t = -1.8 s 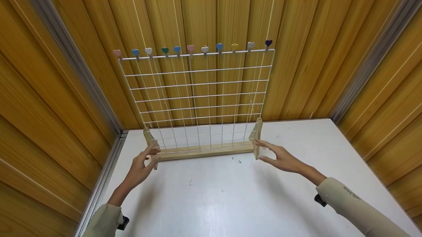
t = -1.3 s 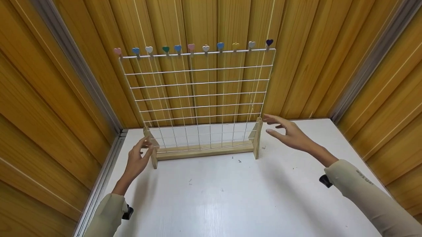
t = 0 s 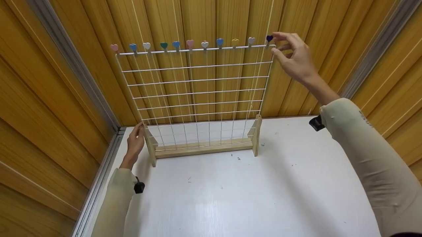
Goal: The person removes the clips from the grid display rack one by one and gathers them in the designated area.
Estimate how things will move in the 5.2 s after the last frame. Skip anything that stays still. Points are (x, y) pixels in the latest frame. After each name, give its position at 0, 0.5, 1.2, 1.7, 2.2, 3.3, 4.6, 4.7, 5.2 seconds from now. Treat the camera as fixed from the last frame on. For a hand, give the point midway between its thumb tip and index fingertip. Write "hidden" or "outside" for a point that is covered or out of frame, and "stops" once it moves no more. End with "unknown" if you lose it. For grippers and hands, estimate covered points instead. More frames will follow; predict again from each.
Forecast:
dark blue heart clip: (269, 40) (269, 40) (269, 36) (269, 36) (269, 37) (252, 61) (221, 121) (221, 125) (214, 145)
right hand: (276, 44) (274, 36) (268, 38) (270, 36) (271, 37) (253, 63) (225, 123) (224, 126) (216, 145)

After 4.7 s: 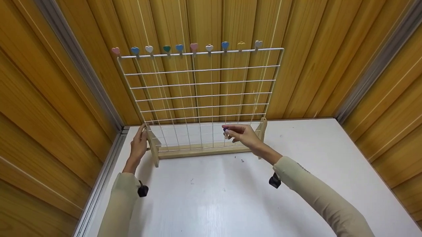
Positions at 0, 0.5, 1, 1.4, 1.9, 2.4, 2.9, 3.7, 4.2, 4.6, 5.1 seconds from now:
dark blue heart clip: (226, 131) (218, 151) (216, 160) (217, 166) (218, 169) stops
right hand: (228, 131) (221, 150) (218, 161) (220, 167) (220, 170) (220, 170) (221, 167) (242, 131) (250, 116) (252, 107) (257, 89)

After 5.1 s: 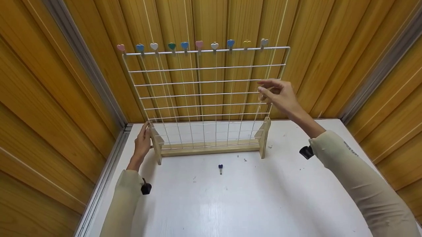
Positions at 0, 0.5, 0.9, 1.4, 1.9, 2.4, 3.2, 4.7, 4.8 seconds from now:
white heart clip: (264, 43) (264, 43) (264, 43) (264, 43) (264, 44) (264, 44) (268, 44) (245, 124) (243, 128)
right hand: (261, 88) (266, 63) (269, 52) (268, 44) (266, 43) (263, 42) (269, 41) (246, 123) (245, 127)

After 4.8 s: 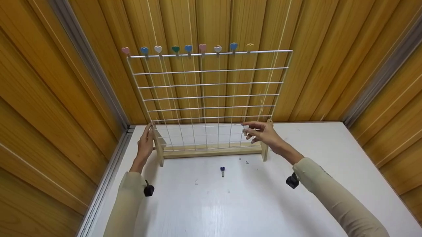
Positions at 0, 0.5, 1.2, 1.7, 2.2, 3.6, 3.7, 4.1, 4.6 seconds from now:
white heart clip: (246, 131) (239, 149) (235, 168) (233, 170) stops
right hand: (248, 130) (241, 148) (238, 165) (236, 170) (236, 170) (242, 147) (245, 139) (257, 99) (260, 57)

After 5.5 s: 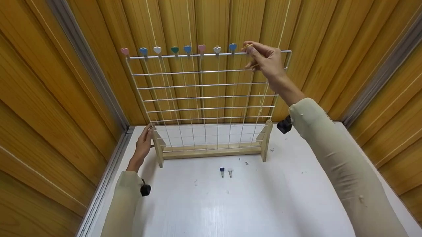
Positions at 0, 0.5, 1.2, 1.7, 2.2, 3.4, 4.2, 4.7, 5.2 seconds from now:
yellow heart clip: (248, 47) (249, 47) (253, 45) (254, 51) (250, 77) (245, 124) (243, 147) (242, 157) (241, 164)
right hand: (249, 47) (250, 46) (254, 44) (256, 49) (252, 76) (247, 126) (246, 148) (244, 157) (243, 165)

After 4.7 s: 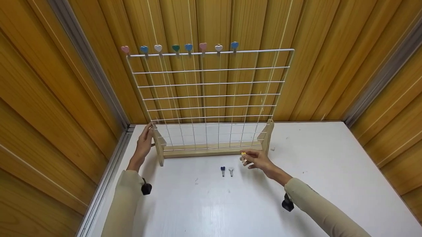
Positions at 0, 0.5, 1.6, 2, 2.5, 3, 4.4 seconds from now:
yellow heart clip: (243, 156) (242, 163) (239, 169) stops
right hand: (245, 156) (244, 164) (241, 170) (242, 169) (249, 158) (253, 139) (249, 106)

